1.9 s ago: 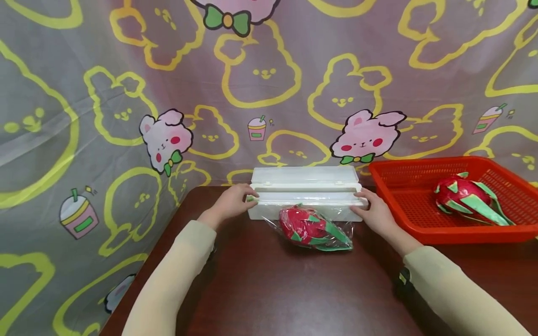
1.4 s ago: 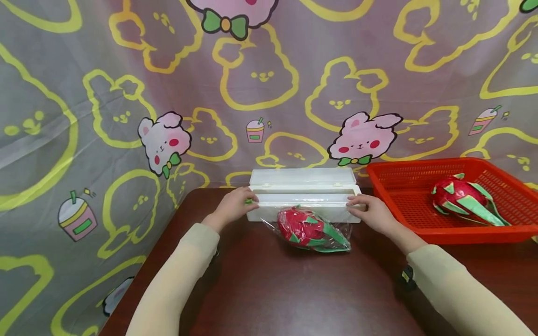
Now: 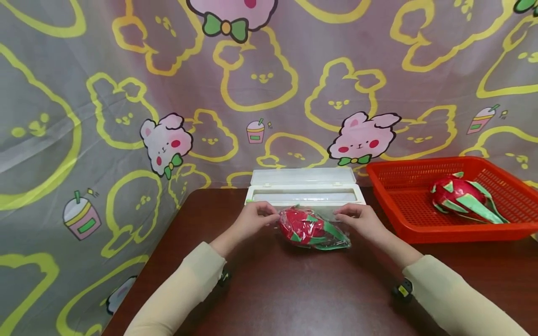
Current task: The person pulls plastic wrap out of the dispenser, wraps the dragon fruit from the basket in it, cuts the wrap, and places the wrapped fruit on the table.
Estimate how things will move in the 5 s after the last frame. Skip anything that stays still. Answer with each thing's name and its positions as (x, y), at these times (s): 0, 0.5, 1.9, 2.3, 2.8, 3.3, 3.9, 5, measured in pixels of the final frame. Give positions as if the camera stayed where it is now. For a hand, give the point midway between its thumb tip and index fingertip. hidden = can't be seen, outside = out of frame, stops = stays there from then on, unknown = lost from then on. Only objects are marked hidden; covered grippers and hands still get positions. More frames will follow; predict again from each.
left hand: (279, 218) (286, 222) (276, 216) (274, 228) (279, 228) (277, 219) (293, 218) (296, 219)
right hand: (335, 216) (323, 225) (333, 219) (339, 228) (341, 233) (329, 218) (310, 222) (310, 224)

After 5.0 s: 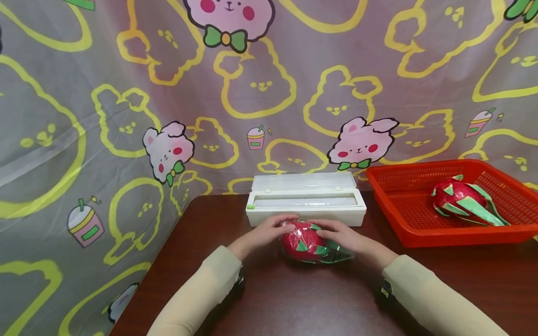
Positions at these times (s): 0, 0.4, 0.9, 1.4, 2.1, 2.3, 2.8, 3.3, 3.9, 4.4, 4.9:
left hand: (297, 224) (291, 220) (296, 238) (297, 238) (297, 233) (295, 236) (299, 245) (296, 245) (296, 243) (309, 249) (307, 250)
right hand: (311, 228) (313, 229) (311, 230) (318, 229) (315, 241) (314, 241) (314, 244) (328, 245) (331, 246) (331, 247) (336, 244)

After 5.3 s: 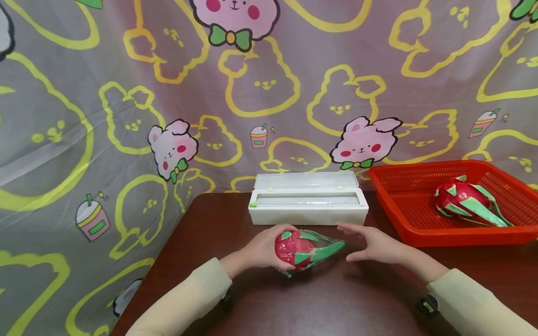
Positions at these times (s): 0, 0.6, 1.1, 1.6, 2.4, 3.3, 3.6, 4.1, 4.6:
red and green dragon fruit: (302, 249) (263, 245) (227, 231) (210, 222) (205, 222) (209, 219) (199, 223) stops
clear plastic wrap sheet: (302, 249) (263, 245) (227, 231) (210, 222) (205, 222) (209, 219) (199, 223) stops
left hand: (296, 250) (257, 247) (223, 235) (204, 226) (199, 224) (211, 215) (232, 207) (261, 201) (270, 202)
right hand: (341, 241) (323, 233) (311, 221) (300, 217) (281, 224) (309, 221) (324, 215) (340, 205) (348, 199)

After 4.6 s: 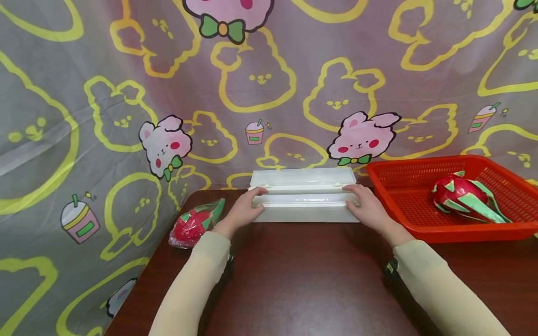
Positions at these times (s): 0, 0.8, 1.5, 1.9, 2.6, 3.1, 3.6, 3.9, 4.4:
clear plastic wrap sheet: hidden hidden (303, 196) (304, 195) (304, 192) (304, 189) (303, 185) (303, 182) (304, 179)
left hand: (266, 199) (265, 197) (266, 196) (266, 194) (264, 189) (262, 182) (259, 172) (259, 167) (257, 162)
right hand: (345, 196) (341, 194) (341, 193) (342, 192) (344, 184) (346, 174) (348, 165) (349, 160) (349, 153)

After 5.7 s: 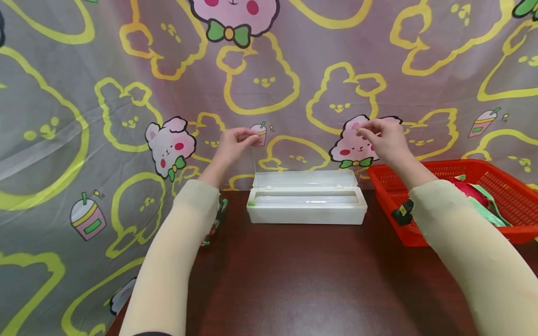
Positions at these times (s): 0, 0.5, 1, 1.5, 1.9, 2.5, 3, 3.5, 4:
clear plastic wrap sheet: (307, 168) (307, 163) (306, 158) (307, 153) (306, 149) (306, 144) (307, 140) (307, 135) (309, 132)
left hand: (259, 136) (255, 129) (253, 121) (251, 109) (250, 102) (248, 91) (246, 81) (245, 70) (242, 66)
right hand: (359, 131) (359, 120) (360, 111) (363, 98) (365, 91) (371, 78) (374, 67) (379, 57) (383, 51)

